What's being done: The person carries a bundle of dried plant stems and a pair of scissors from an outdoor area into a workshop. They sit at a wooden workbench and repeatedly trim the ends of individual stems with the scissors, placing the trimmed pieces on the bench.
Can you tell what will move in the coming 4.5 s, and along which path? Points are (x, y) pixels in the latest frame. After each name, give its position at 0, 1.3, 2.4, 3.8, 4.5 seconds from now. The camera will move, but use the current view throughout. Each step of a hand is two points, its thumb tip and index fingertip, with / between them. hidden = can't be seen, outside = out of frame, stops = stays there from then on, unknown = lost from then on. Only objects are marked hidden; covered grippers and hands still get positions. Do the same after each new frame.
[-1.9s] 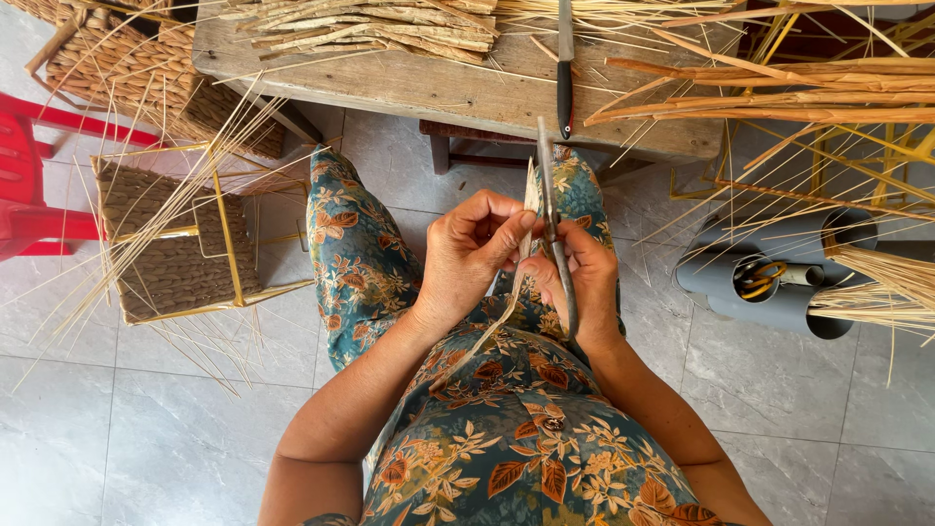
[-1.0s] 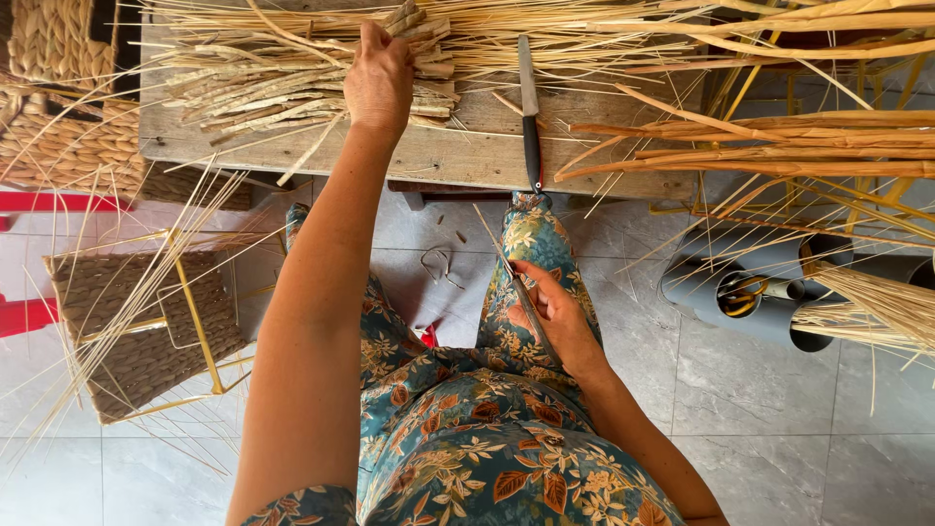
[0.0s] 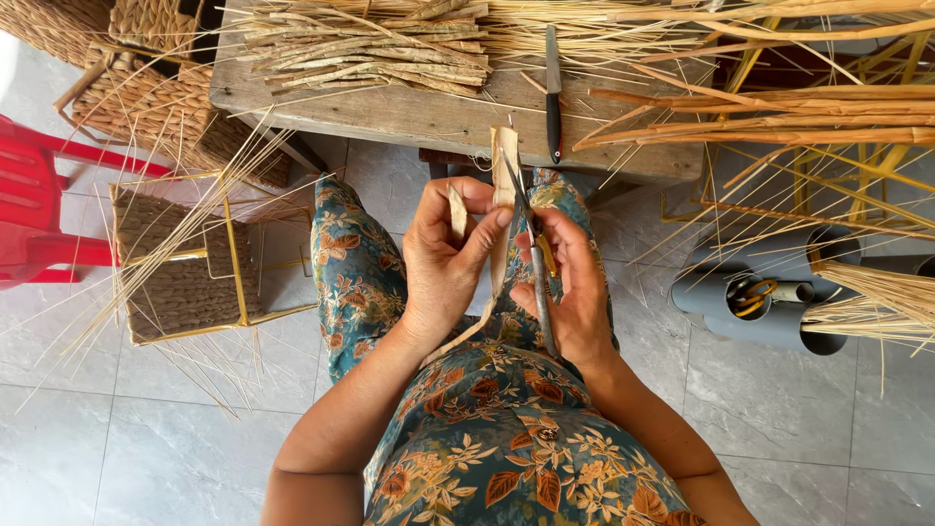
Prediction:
large metal scissors: (533, 245) (545, 228) (539, 255) (553, 208) (559, 202)
small bunch of dried plant stems: (494, 234) (503, 263) (502, 259) (398, 92) (459, 133)
left hand: (505, 213)/(486, 194) (517, 241)/(526, 229) (517, 233)/(517, 235) (435, 70)/(424, 65) (487, 112)/(481, 94)
right hand: (512, 291)/(542, 210) (522, 268)/(540, 215) (527, 298)/(534, 233) (540, 234)/(543, 212) (536, 234)/(555, 189)

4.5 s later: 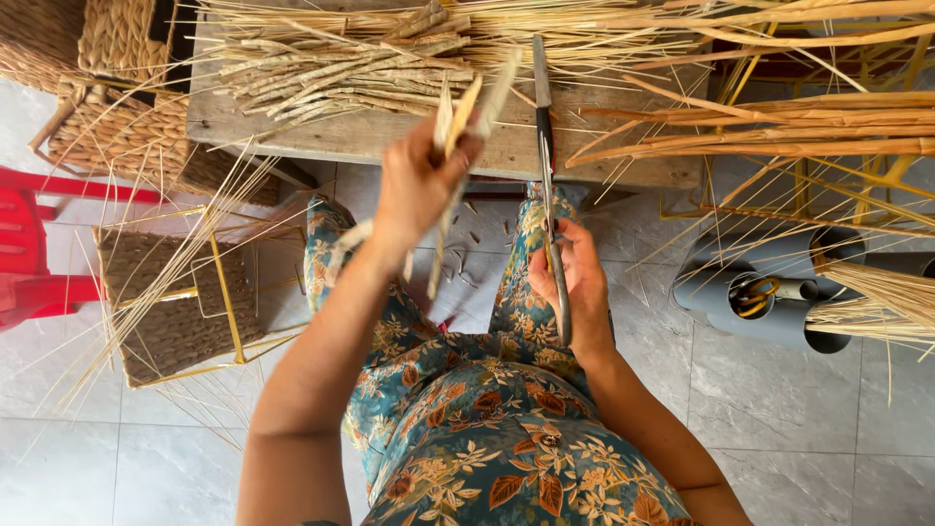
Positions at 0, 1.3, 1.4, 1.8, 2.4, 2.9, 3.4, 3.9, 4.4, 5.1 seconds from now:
large metal scissors: (552, 237) (563, 262) (551, 262) (546, 268) (540, 287) (545, 288) (550, 269) (549, 247) (547, 250) (550, 284)
small bunch of dried plant stems: (446, 168) (486, 300) (483, 302) (484, 295) (494, 296) (495, 301) (388, 211) (389, 134) (405, 84) (489, 286)
left hand: (473, 146)/(467, 127) (509, 282)/(517, 263) (505, 280)/(511, 253) (507, 280)/(510, 264) (513, 282)/(518, 277) (519, 285)/(522, 285) (393, 154)/(397, 157) (412, 110)/(408, 101) (430, 68)/(430, 50) (527, 273)/(525, 264)
right hand: (530, 272)/(548, 222) (535, 312)/(548, 255) (528, 316)/(538, 259) (522, 319)/(539, 256) (527, 338)/(537, 265) (526, 330)/(541, 268) (530, 300)/(538, 256) (532, 279)/(539, 243) (529, 284)/(539, 243) (516, 320)/(557, 253)

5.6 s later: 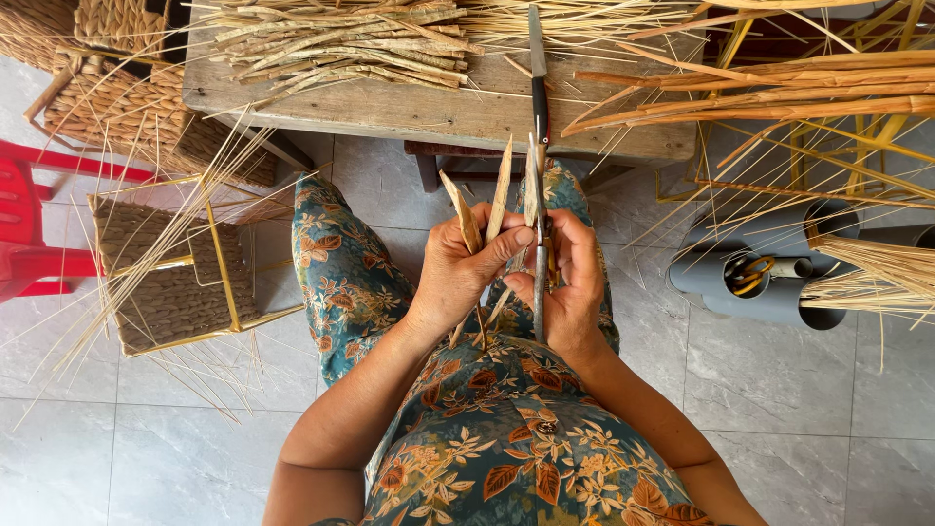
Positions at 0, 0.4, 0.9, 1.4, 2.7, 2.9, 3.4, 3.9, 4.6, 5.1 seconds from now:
large metal scissors: (541, 234) (553, 231) (552, 217) (547, 238) (559, 224) (554, 218) (557, 198) (555, 208) (548, 214) (550, 219)
small bunch of dried plant stems: (485, 243) (493, 250) (486, 245) (475, 243) (419, 183) (364, 121) (385, 89) (397, 44) (479, 208) (488, 229)
left hand: (523, 237)/(525, 232) (531, 243)/(533, 234) (522, 235)/(521, 218) (502, 221)/(505, 214) (430, 153)/(439, 157) (393, 78)/(384, 84) (405, 65)/(403, 62) (408, 32)/(411, 25) (517, 192)/(517, 181) (528, 224)/(527, 221)
right hand: (505, 278)/(546, 216) (518, 272)/(558, 217) (522, 262)/(553, 209) (534, 286)/(539, 220) (534, 265)/(553, 216) (533, 253)/(547, 210) (538, 228)/(551, 194) (536, 240)/(548, 202) (511, 254)/(557, 185) (512, 261)/(553, 199)

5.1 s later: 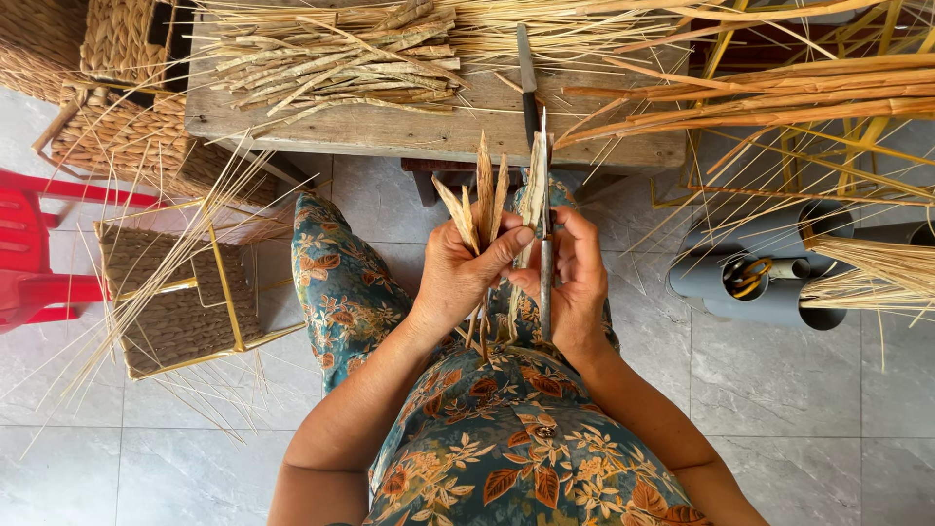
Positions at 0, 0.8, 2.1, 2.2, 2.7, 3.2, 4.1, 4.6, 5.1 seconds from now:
large metal scissors: (545, 229) (538, 223) (539, 246) (539, 246) (576, 209) (558, 219) (547, 222) (551, 215) (524, 236)
small bunch of dried plant stems: (485, 241) (481, 249) (481, 246) (481, 246) (375, 199) (445, 223) (460, 241) (430, 234) (457, 254)
left hand: (523, 236)/(523, 232) (500, 234)/(518, 217) (515, 242)/(513, 236) (515, 242)/(514, 237) (379, 177)/(387, 174) (458, 217)/(456, 220) (470, 229)/(473, 218) (448, 221)/(439, 188) (484, 241)/(489, 208)
right hand: (509, 272)/(546, 210) (533, 276)/(525, 221) (530, 288)/(531, 228) (527, 287)/(532, 228) (551, 245)/(568, 205) (540, 240)/(559, 210) (527, 243)/(550, 203) (529, 238)/(547, 199) (498, 282)/(516, 228)

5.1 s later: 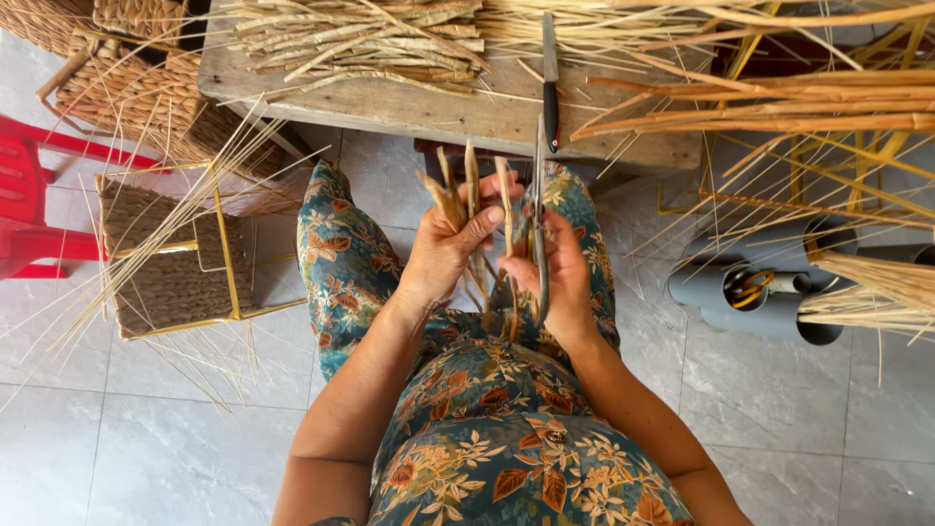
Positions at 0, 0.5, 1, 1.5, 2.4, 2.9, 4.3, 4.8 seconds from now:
large metal scissors: (538, 219) (541, 238) (532, 252) (535, 246) (534, 253) (533, 252) (568, 214) (568, 218)
small bunch of dried plant stems: (470, 231) (460, 238) (468, 244) (471, 245) (475, 248) (475, 250) (404, 104) (465, 47)
left hand: (499, 219)/(506, 188) (501, 227)/(498, 218) (508, 236)/(507, 228) (510, 242)/(508, 233) (505, 236)/(508, 228) (510, 237)/(512, 234) (422, 90)/(422, 80) (487, 64)/(479, 27)
right hand: (508, 264)/(531, 212) (515, 276)/(542, 215) (507, 282)/(535, 222) (509, 280)/(537, 227) (521, 290)/(531, 229) (517, 294)/(532, 231) (551, 235)/(555, 206) (547, 246)/(552, 211)

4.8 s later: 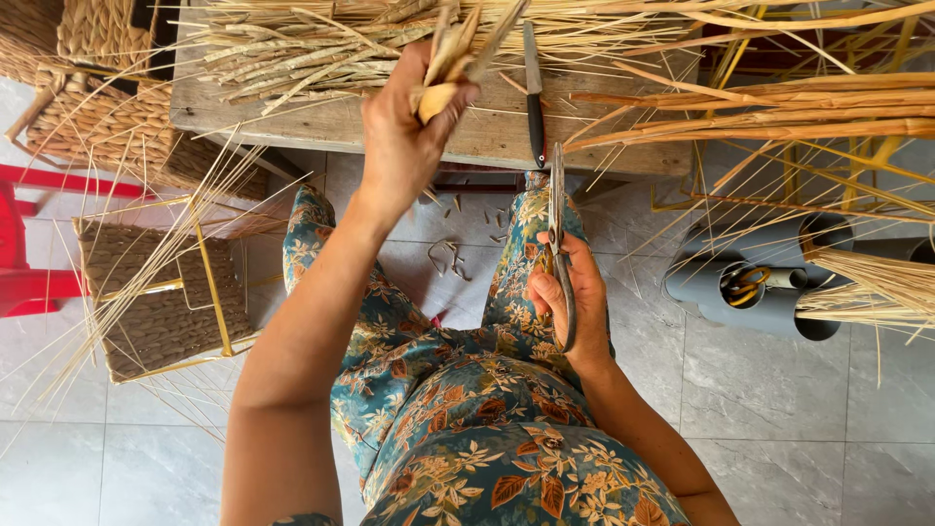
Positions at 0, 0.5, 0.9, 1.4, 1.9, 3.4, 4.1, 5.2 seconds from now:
large metal scissors: (558, 245) (547, 266) (538, 275) (532, 278) (539, 275) (532, 283) (533, 283) (546, 246)
small bunch of dried plant stems: (441, 80) (465, 234) (472, 256) (477, 264) (483, 269) (477, 267) (476, 269) (378, 97)
left hand: (465, 96)/(454, 60) (494, 220)/(507, 207) (502, 243)/(507, 228) (507, 251)/(509, 239) (515, 255)/(519, 246) (508, 257)/(507, 245) (507, 256)/(508, 253) (407, 72)/(397, 72)
right hand: (538, 276)/(542, 237) (521, 300)/(541, 243) (505, 307)/(534, 246) (499, 310)/(535, 249) (505, 312)/(538, 255) (518, 325)/(525, 257) (511, 320)/(528, 256) (528, 276)/(531, 242)

